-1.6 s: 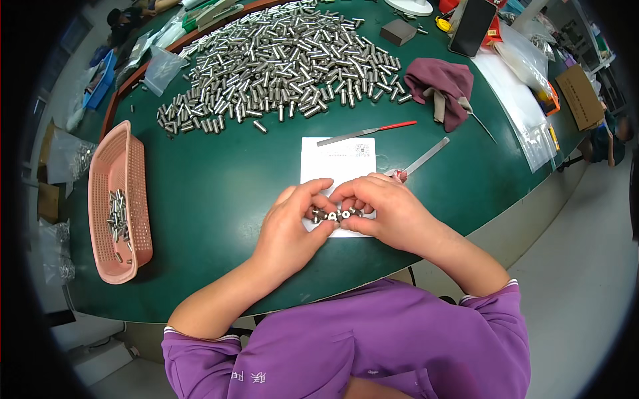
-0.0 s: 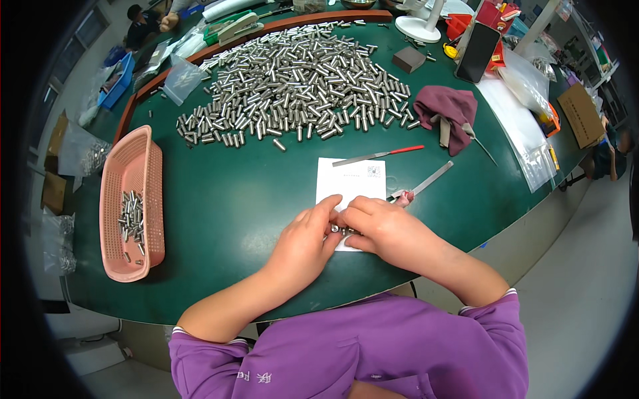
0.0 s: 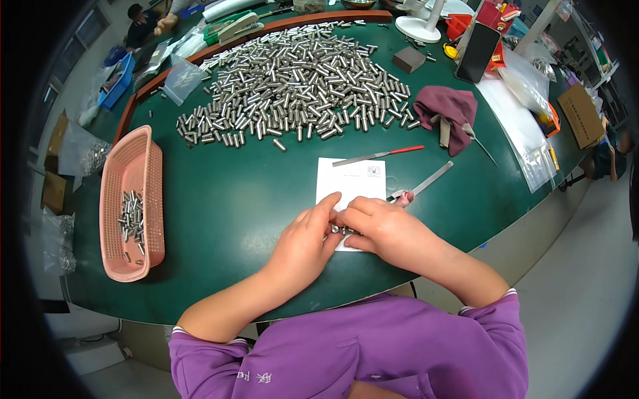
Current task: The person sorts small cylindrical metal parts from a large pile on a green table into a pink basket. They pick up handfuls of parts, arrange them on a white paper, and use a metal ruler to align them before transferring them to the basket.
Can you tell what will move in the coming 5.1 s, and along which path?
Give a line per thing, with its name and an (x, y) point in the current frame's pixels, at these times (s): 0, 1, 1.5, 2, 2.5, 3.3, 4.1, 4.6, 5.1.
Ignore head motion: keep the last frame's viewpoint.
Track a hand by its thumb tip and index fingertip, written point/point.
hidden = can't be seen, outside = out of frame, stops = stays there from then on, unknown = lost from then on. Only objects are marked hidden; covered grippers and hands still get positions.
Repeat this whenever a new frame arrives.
first bunch of steel cylinders: (339, 230) (331, 224) (384, 167) (390, 168) (385, 175) (237, 230) hidden hidden hidden
left hand: (335, 236)/(336, 196) (332, 232)/(330, 178) (320, 207)/(313, 172) (321, 211)/(316, 178) (325, 214)/(323, 185) (227, 200)/(239, 211) (230, 180)/(231, 159) (335, 136)/(341, 124) (331, 134)/(334, 128)
right hand: (351, 243)/(342, 225) (344, 240)/(344, 226) (393, 121)/(374, 157) (400, 124)/(379, 161) (394, 130)/(374, 166) (342, 228)/(333, 206) (392, 123)/(386, 109) (362, 137)/(360, 120) (352, 135)/(348, 127)

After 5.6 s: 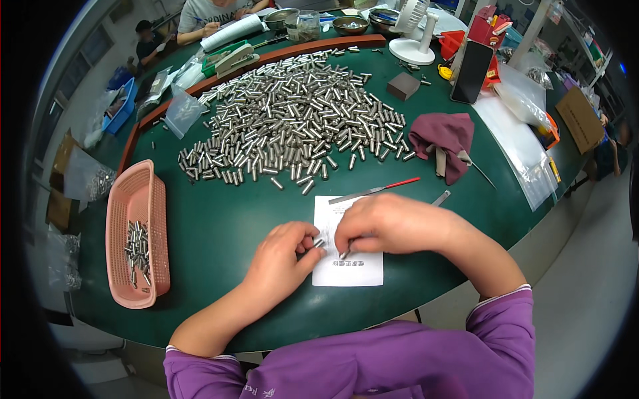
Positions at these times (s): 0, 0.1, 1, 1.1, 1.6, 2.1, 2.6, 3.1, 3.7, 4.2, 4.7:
second bunch of steel cylinders: (323, 245) (327, 259) (348, 259) (347, 262) (343, 265) (332, 264) (332, 265) (336, 264) (337, 264) (344, 260) (350, 255)
single steel cylinder: hidden hidden hidden hidden hidden (407, 156) (411, 163) (354, 255) hidden hidden hidden
left hand: (319, 253)/(314, 233) (330, 273)/(325, 248) (347, 273)/(350, 251) (349, 274)/(350, 254) (344, 278)/(345, 257) (332, 278)/(338, 243) (332, 275)/(337, 242) (326, 286)/(332, 229) (323, 285)/(327, 228) (329, 285)/(334, 224) (331, 285)/(335, 220)
right hand: (357, 246)/(347, 241) (355, 267)/(344, 263) (436, 251)/(433, 245) (415, 263)/(410, 257) (418, 163)/(413, 153) (413, 164)/(408, 152) (410, 172)/(414, 163) (360, 271)/(365, 258) (359, 274)/(350, 247) (369, 266)/(356, 239) (375, 257)/(361, 232)

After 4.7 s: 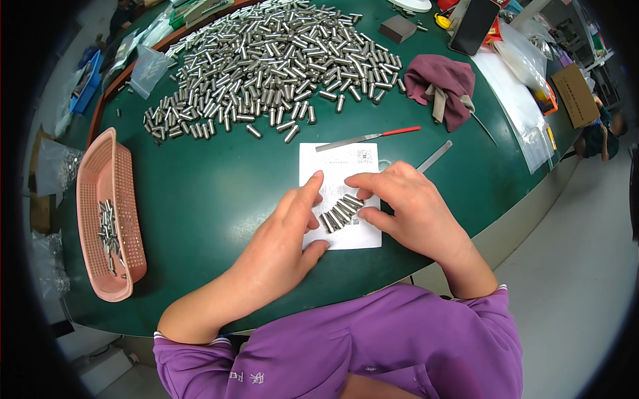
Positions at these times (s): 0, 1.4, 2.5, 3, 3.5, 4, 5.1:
second bunch of steel cylinders: (341, 212) (334, 216) (338, 214) (337, 210) (343, 205) (342, 212) (326, 223)
left hand: (321, 248)/(323, 172) (323, 236)/(302, 182) (308, 222)/(308, 208) (309, 212)/(309, 211) (239, 153)/(241, 151) (316, 241)/(318, 199) (308, 250)/(307, 178)
right hand: (369, 214)/(354, 185) (320, 216)/(324, 207) (348, 229)/(331, 203) (332, 225)/(322, 200) (347, 218)/(337, 198) (381, 185)/(367, 182) (370, 203)/(356, 210)

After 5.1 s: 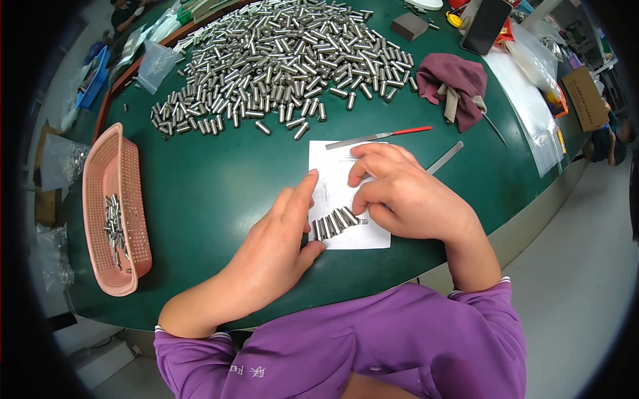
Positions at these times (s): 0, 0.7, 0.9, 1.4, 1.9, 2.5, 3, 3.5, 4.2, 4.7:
red-handled flat file: (378, 136) (378, 136) (378, 136) (378, 136) (378, 136) (372, 146) (367, 177) (352, 197) (341, 201) (373, 176)
single steel cylinder: hidden hidden hidden hidden hidden (326, 198) (313, 182) (318, 187) (319, 188) (312, 186)
left hand: (315, 249)/(316, 176) (317, 252)/(316, 176) (319, 254)/(318, 179) (331, 251)/(322, 209) (331, 240)/(325, 213) (326, 217)/(318, 183) (315, 199)/(303, 166) (323, 211)/(310, 176) (324, 211)/(311, 176) (319, 206)/(303, 171)
right hand: (379, 203)/(365, 209) (375, 206)/(363, 212) (375, 206)/(365, 211) (378, 202)/(365, 208) (378, 192)/(363, 192) (383, 146)/(383, 137) (374, 171)/(375, 167) (357, 192)/(359, 187) (349, 193)/(353, 187) (376, 175)/(378, 173)

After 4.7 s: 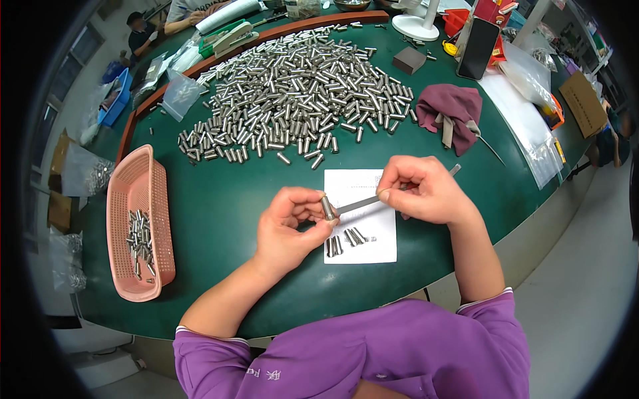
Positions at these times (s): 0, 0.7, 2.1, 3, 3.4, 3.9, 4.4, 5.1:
second bunch of steel cylinders: (344, 241) (344, 241) (344, 241) (349, 241) (352, 238) (350, 238) (358, 235) (364, 230)
red-handled flat file: (378, 198) (376, 201) (378, 198) (376, 183) (387, 183) stops
left hand: (333, 227)/(319, 196) (334, 226)/(319, 196) (329, 225)/(311, 197) (341, 255)/(338, 232) (342, 255)/(339, 226) (312, 256)/(321, 238) (329, 251)/(337, 227) (337, 247)/(342, 220)
right hand: (382, 198)/(384, 196) (376, 200)/(380, 198) (379, 198)/(382, 197) (384, 178)/(385, 175) (387, 196)/(379, 199) (386, 213)/(380, 222) (385, 211)/(378, 220) (388, 202)/(378, 210)

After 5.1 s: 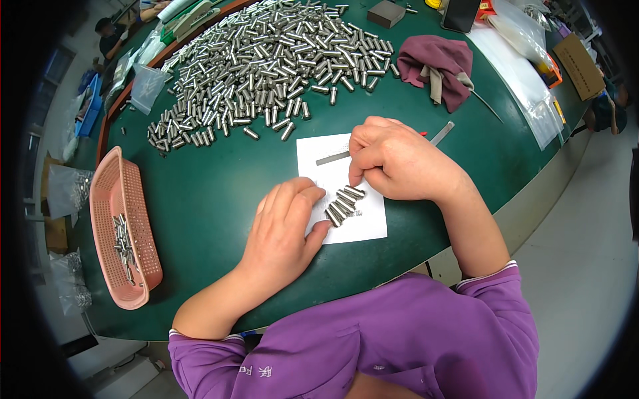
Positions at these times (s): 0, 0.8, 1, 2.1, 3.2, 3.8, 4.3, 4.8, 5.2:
second bunch of steel cylinders: (344, 205) (344, 207) (345, 206) (332, 209) stops
steel ruler with pink charm: (436, 140) (436, 140) (436, 140) (402, 177) (383, 112) (404, 145) hidden hidden hidden
left hand: (320, 225)/(321, 195) (320, 228)/(319, 200) (320, 227)/(318, 199) (326, 231)/(329, 207) (320, 197)/(323, 189) stops
right hand: (373, 169)/(362, 179) (372, 180)/(358, 186) (368, 199)/(347, 190) (402, 153)/(394, 145) (338, 132)/(348, 92) (348, 86)/(317, 101) (378, 86)/(369, 159) (390, 82)/(377, 158) (386, 81)/(376, 156)

